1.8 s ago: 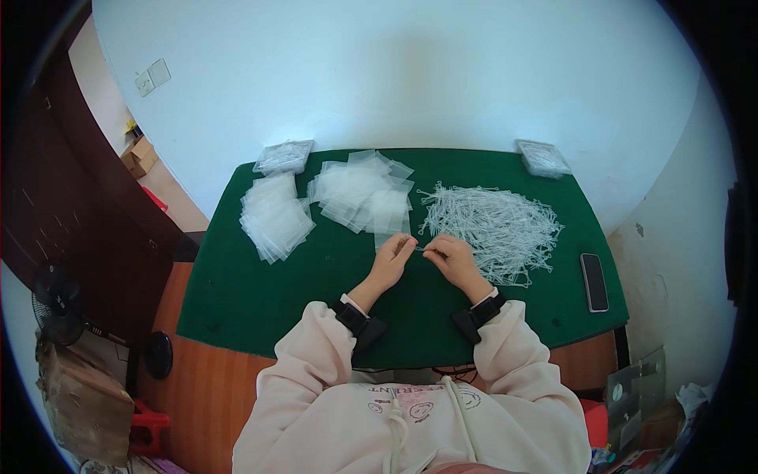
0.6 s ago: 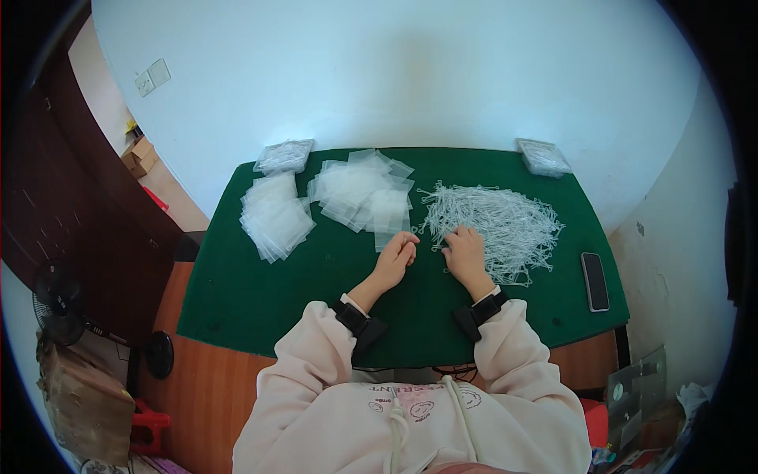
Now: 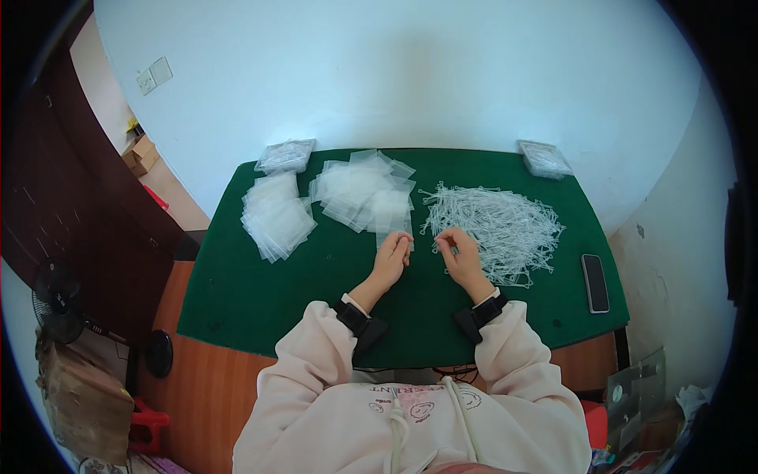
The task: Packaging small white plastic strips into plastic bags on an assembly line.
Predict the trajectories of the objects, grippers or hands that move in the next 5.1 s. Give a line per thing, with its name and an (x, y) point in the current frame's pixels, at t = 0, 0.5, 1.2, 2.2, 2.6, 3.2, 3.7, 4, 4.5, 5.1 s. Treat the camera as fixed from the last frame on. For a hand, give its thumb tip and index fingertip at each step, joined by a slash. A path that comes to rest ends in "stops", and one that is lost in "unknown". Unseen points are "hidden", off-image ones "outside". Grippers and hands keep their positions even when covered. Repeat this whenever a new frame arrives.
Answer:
bundle of white plastic strips: (407, 242) (414, 246) (407, 241) (415, 249) (419, 250) (415, 243) (421, 254) (414, 245) (405, 239) (412, 245)
white plastic strip: (436, 243) (419, 255) hidden hidden hidden hidden hidden hidden hidden hidden
white plastic strip: hidden hidden hidden hidden hidden hidden hidden hidden (449, 239) (418, 273)
left hand: (408, 239)/(413, 241) (413, 241)/(419, 247) (405, 237)/(410, 242) (418, 248)/(422, 253) (423, 253)/(430, 253) (418, 247)/(423, 250) (429, 258)/(430, 264) (419, 248)/(423, 254) (408, 237)/(411, 239) (413, 244)/(420, 248)
right hand: (439, 243)/(443, 243) (423, 265)/(426, 262) (451, 249)/(454, 246) (423, 268)/(424, 263) (432, 250)/(437, 241) (453, 250)/(454, 240) (451, 249)/(446, 242) (449, 244)/(448, 242) (447, 241)/(447, 238) (430, 253)/(427, 250)

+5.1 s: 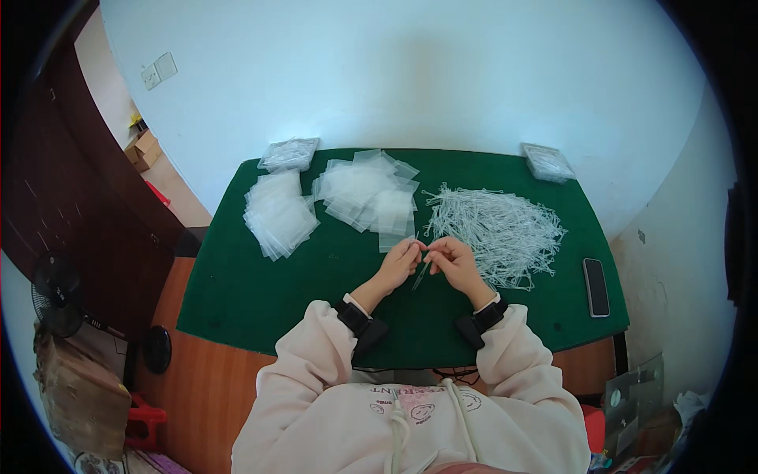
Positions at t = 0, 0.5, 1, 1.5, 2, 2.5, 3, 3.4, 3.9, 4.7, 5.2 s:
white plastic strip: hidden hidden hidden (463, 242) (427, 249) hidden hidden hidden hidden hidden hidden
white plastic strip: hidden hidden hidden hidden hidden (452, 233) (429, 261) hidden hidden hidden hidden
left hand: (417, 244)/(423, 249) (428, 255)/(434, 261) (431, 261)/(434, 263) (422, 248)/(426, 250) (419, 245)/(419, 247) (419, 244)/(420, 248) (421, 248)/(429, 258) (428, 254)/(434, 266) (428, 257)/(436, 267) (425, 254)/(435, 261) (427, 256)/(434, 260)
right hand: (433, 254)/(430, 251) (436, 251)/(437, 248) (457, 250)/(462, 242) (464, 244)/(467, 242) (442, 250)/(441, 248) (454, 237)/(453, 236) (440, 251)/(439, 251) (439, 249)/(437, 247) stops

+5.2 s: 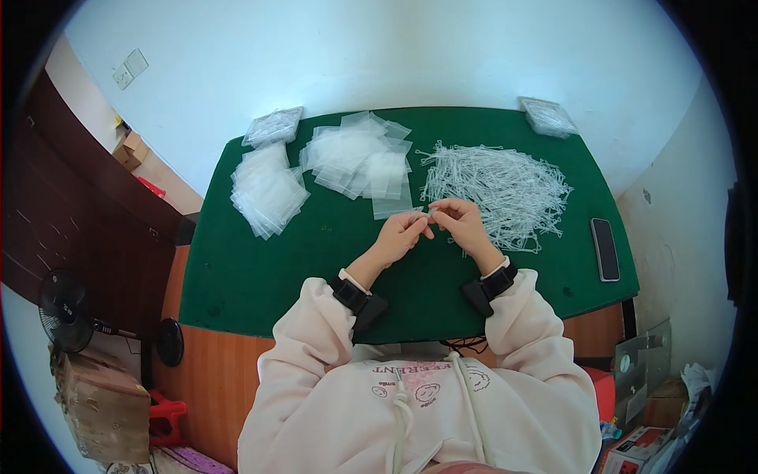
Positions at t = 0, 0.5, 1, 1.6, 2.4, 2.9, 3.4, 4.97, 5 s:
bundle of white plastic strips: (423, 216) (423, 217) (421, 220) (420, 221) (398, 202) (410, 202) (418, 207) (421, 215) (421, 215)
white plastic strip: hidden hidden hidden hidden hidden (454, 216) (451, 227) (443, 230) (443, 230)
left hand: (425, 220)/(433, 224) (427, 221)/(431, 229) (420, 214)/(431, 225) (417, 215)/(433, 224) (397, 200)/(411, 199) (410, 205)/(421, 206) (420, 212)/(429, 210) (424, 218)/(433, 221) (425, 218)/(433, 222)
right hand: (435, 215)/(431, 208) (433, 217)/(432, 212) (434, 216)/(433, 213) (435, 214)/(434, 213) (465, 213)/(466, 210) (455, 221)/(459, 216) (453, 203)/(453, 199) (443, 209)/(442, 209) (443, 209)/(442, 208)

